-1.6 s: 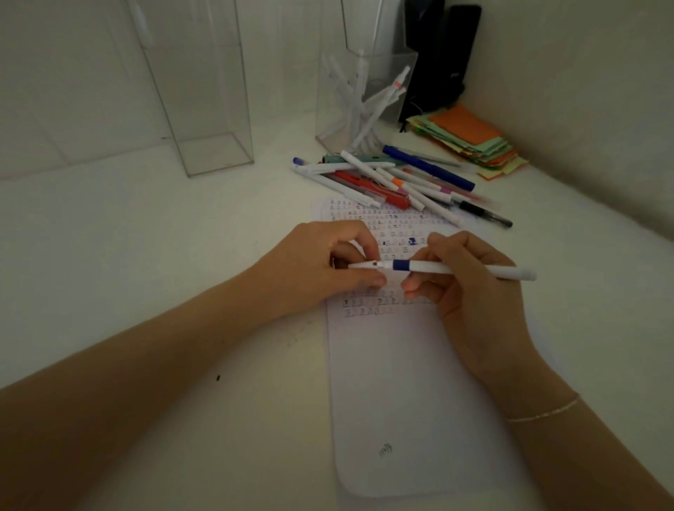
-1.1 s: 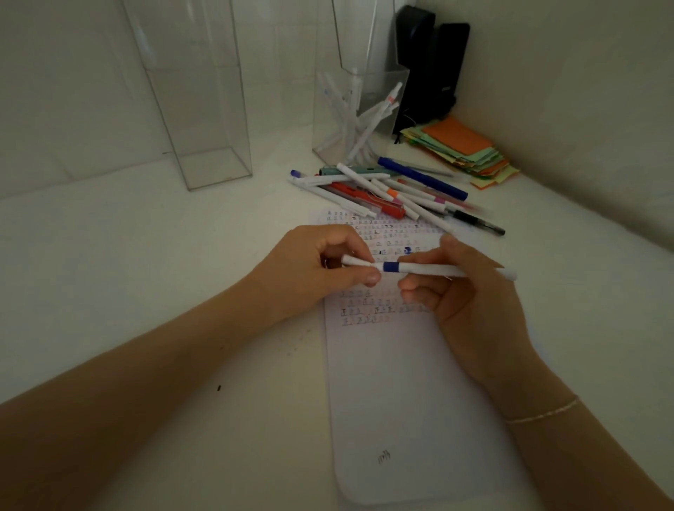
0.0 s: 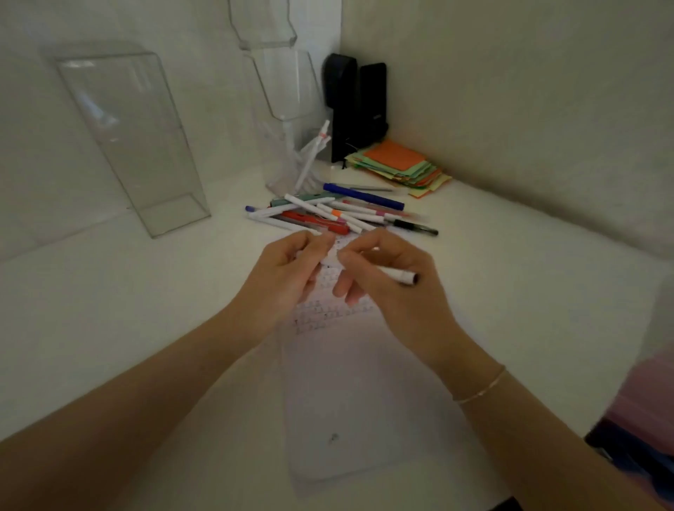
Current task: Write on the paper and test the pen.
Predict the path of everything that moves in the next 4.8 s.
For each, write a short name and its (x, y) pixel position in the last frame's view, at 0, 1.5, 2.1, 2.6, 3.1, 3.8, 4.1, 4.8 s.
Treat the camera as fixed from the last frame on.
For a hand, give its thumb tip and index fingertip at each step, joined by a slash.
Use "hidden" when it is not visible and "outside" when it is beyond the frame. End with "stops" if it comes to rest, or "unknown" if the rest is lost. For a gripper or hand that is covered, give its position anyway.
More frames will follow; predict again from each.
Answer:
white click pen with light blue label: (284, 224) (284, 224) (287, 224) (318, 179) (352, 214) (371, 197) (411, 209) (409, 273)
left hand: (331, 231)/(325, 263) (323, 258)/(329, 256) (305, 265)/(305, 267) (311, 236)/(281, 196) (314, 254)/(316, 245) (316, 269)/(322, 249) (318, 269)/(322, 248) (316, 269)/(318, 239)
right hand: (342, 255)/(335, 261) (382, 228)/(368, 216) (301, 222)/(301, 213) (337, 140)/(327, 152) (357, 143)/(361, 168) (392, 136)/(367, 176) (367, 194)/(361, 196) (363, 275)/(367, 295)

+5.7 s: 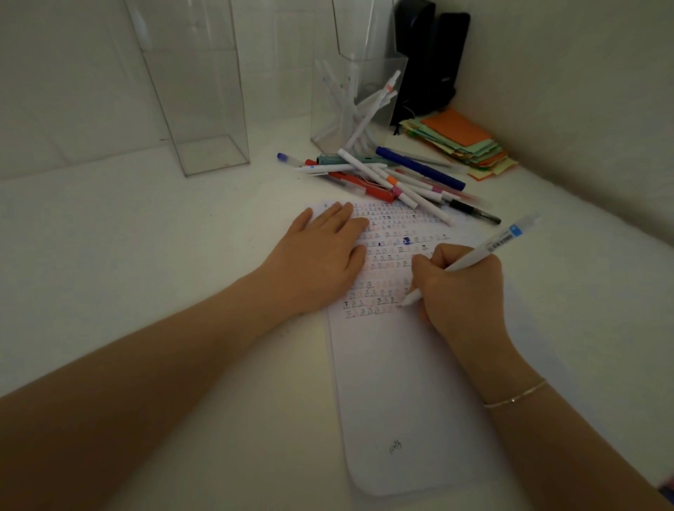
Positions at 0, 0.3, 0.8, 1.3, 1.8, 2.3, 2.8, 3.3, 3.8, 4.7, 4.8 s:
white click pen with light blue label: (471, 258) (467, 259) (468, 257) (455, 218) (491, 76) (370, 53) (363, 94) stops
clear ballpoint pen with blue end: (322, 175) (322, 175) (322, 175) (322, 175) (322, 175) (322, 175) (322, 175) (322, 175) (345, 171) (451, 157) (521, 133)
left hand: (362, 241)/(367, 208) (363, 241)/(368, 209) (412, 262)/(420, 236) (399, 253)/(403, 249) (393, 223)/(375, 189) (363, 225)/(349, 194) (364, 227)/(350, 196) (361, 231)/(349, 196) (361, 224)/(342, 194) (377, 197)/(363, 240) (365, 191)/(345, 229)
right hand: (417, 259)/(420, 280) (414, 260)/(419, 284) (420, 229)/(418, 243) (422, 222)/(523, 157) (485, 56)/outside outside (367, 111)/(374, 115) (360, 192)/(356, 160) (367, 203)/(375, 188) (388, 161)/(378, 183) (449, 133)/(432, 150)

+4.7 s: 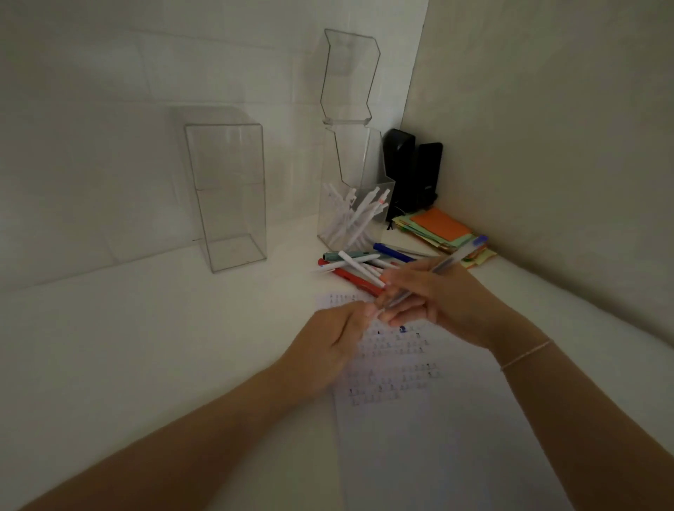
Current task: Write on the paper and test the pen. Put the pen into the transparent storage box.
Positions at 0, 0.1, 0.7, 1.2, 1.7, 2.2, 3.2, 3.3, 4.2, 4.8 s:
clear ballpoint pen with blue end: (430, 276) (478, 264) (465, 349) (460, 351) (456, 351) (455, 353) (469, 354) (469, 352) (446, 349) (348, 271)
left hand: (374, 301)/(365, 337) (365, 297)/(349, 327) (378, 329)/(356, 345) (377, 329)/(354, 344) (376, 329)/(353, 343) (376, 328)/(353, 342) (394, 344)/(386, 341) (394, 345)/(386, 340) (390, 313)/(391, 348) (327, 247)/(322, 276)
right hand: (382, 274)/(375, 290) (428, 254)/(415, 267) (407, 338)/(415, 366) (409, 349)/(417, 375) (407, 348)/(424, 375) (405, 348)/(418, 376) (445, 318)/(434, 332) (447, 318)/(435, 332) (418, 315)/(420, 367) (358, 273)/(358, 235)

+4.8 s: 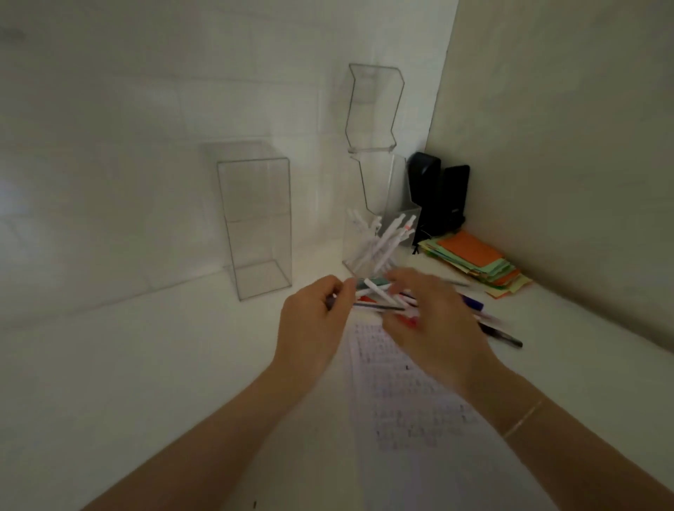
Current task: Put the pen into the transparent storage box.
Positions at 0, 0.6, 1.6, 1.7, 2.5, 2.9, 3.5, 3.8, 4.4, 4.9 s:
clear ballpoint pen with blue end: (374, 306) (329, 181) (326, 129) (315, 191) (283, 425) (290, 327) (281, 225) (280, 270) (299, 264) (299, 264)
transparent storage box with hinged lid: (256, 223) (254, 221) (283, 229) (285, 229) (286, 231) (290, 232) (289, 238) (288, 237) stops
white marker with pink band: (384, 296) (384, 296) (384, 296) (384, 296) (384, 296) (384, 296) (384, 296) (384, 296) (384, 296) (404, 264)
left hand: (351, 277)/(346, 308) (280, 224)/(210, 180) (297, 245)/(254, 199) (299, 245)/(254, 198) (299, 244)/(253, 200) (298, 246)/(253, 201) (300, 245)/(253, 200) (300, 245)/(253, 199) (312, 279)/(273, 301) (372, 303)/(367, 304)
right hand: (384, 304)/(383, 266) (285, 194)/(296, 143) (322, 89)/(313, 97) (313, 111)/(308, 116) (277, 406)/(255, 402) (283, 304)/(259, 293) (271, 220)/(272, 216) (264, 234)/(268, 245) (396, 272)/(409, 281) (399, 276)/(415, 278)

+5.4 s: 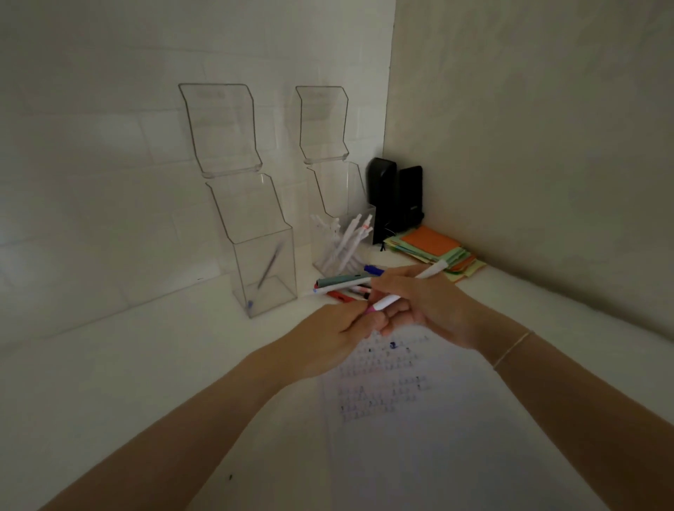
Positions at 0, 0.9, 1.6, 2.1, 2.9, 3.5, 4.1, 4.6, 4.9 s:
white marker with pink band: (405, 289) (439, 356) (439, 356) (443, 356) (438, 362) (465, 372) outside outside outside
left hand: (379, 312)/(371, 325) (379, 355)/(380, 347) (382, 354)/(374, 358) (378, 345)/(388, 332) (393, 365)/(392, 357) (427, 312)/(424, 368) outside outside (535, 368)/(543, 361)
right hand: (372, 282)/(367, 300) (405, 365)/(414, 382) (402, 363)/(416, 378) (400, 355)/(417, 377) (411, 339)/(407, 356) (443, 344)/(430, 361) outside outside outside

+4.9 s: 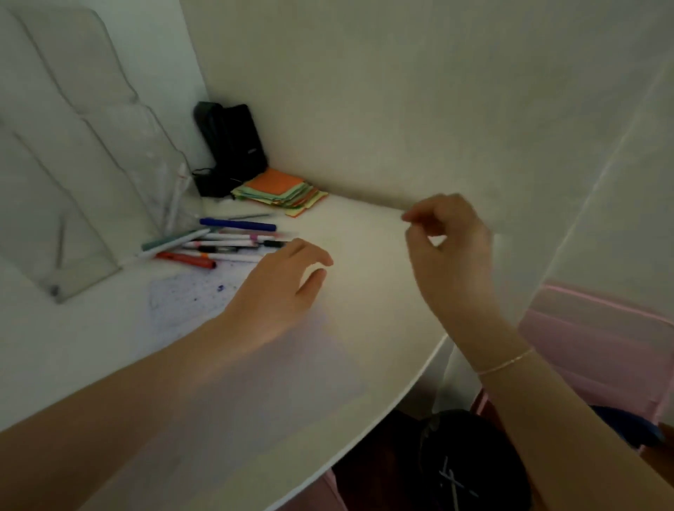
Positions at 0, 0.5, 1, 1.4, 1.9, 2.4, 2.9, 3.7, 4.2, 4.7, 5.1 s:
red fountain pen: (186, 259) (186, 259) (179, 259) (176, 246) (150, 253) (218, 239) (260, 288) (260, 287) (260, 285) (225, 292) (203, 300)
red pen cap: hidden hidden hidden hidden hidden (126, 291) (162, 317) (168, 320) (168, 320) (161, 315) (163, 315)
left hand: (321, 270)/(332, 263) (144, 307)/(154, 308) (153, 311)/(156, 306) (141, 291)/(156, 298) (117, 276)/(135, 270) (147, 285)/(141, 292) (180, 316)/(171, 313) (184, 320)/(174, 314) (184, 320)/(174, 314) (172, 314)/(168, 319) (171, 320)/(169, 320)
right hand: (417, 228)/(403, 218) (197, 269)/(186, 253) (194, 266)/(194, 253) (187, 271)/(188, 269) (113, 268)/(124, 273) (168, 243)/(170, 251) (228, 301)/(234, 315) (227, 303)/(237, 316) (229, 301)/(238, 314) (205, 278)/(178, 291) (184, 273)/(159, 303)

